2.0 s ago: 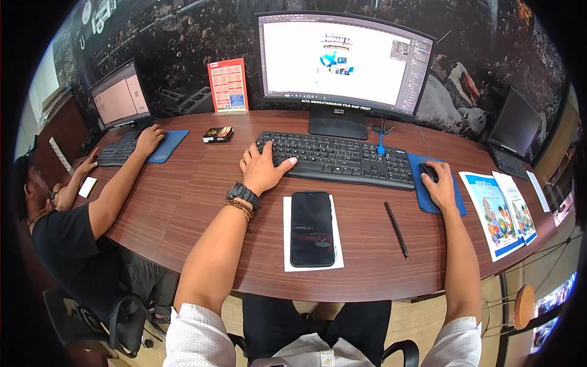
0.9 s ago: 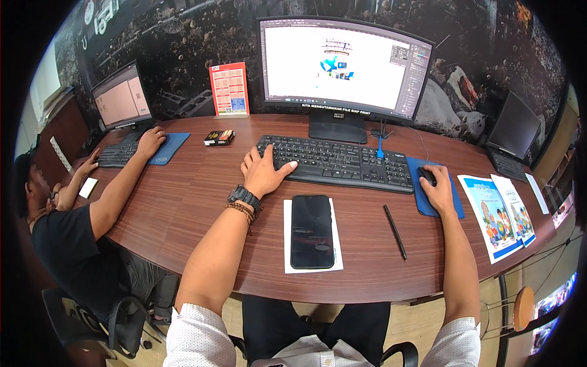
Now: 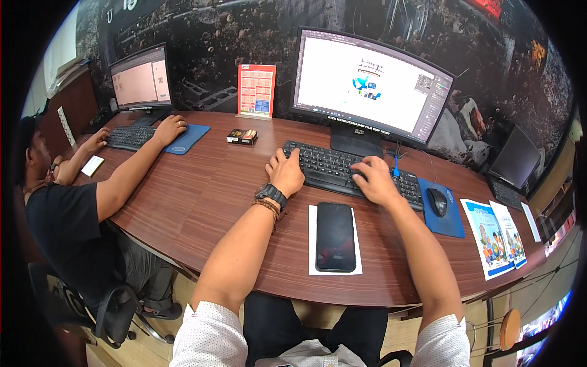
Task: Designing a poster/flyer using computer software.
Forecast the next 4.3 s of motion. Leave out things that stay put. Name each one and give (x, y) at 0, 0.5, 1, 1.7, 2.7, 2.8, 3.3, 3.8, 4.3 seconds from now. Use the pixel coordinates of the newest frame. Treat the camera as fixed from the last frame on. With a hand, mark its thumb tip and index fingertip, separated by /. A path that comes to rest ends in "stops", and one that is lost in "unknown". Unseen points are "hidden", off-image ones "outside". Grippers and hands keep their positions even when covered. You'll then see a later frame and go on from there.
left hand: (295, 170)/(296, 151) (295, 172)/(306, 162) (311, 166)/(296, 152) (311, 168)/(294, 154) (318, 163)/(296, 156) (319, 164)/(296, 155) (319, 172)/(296, 154) stops
right hand: (356, 178)/(355, 169) (394, 174)/(393, 168) (429, 200)/(434, 189) stops

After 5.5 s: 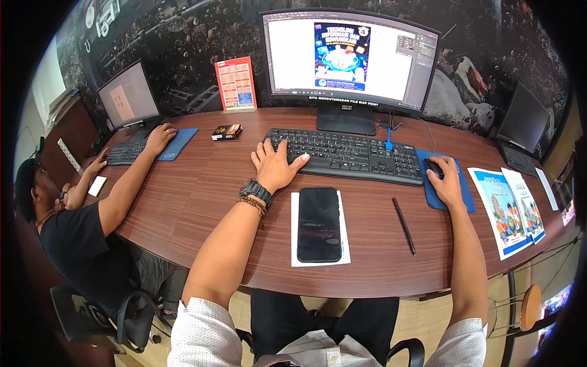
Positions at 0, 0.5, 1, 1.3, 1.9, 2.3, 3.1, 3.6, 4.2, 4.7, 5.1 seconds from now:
left hand: (306, 157)/(282, 141) (307, 157)/(283, 141) (302, 156)/(280, 142) (297, 156)/(276, 152) (297, 156)/(275, 153) (306, 155)/(277, 136) (309, 159)/(296, 153) (308, 161)/(284, 138) (308, 162)/(285, 140) unknown

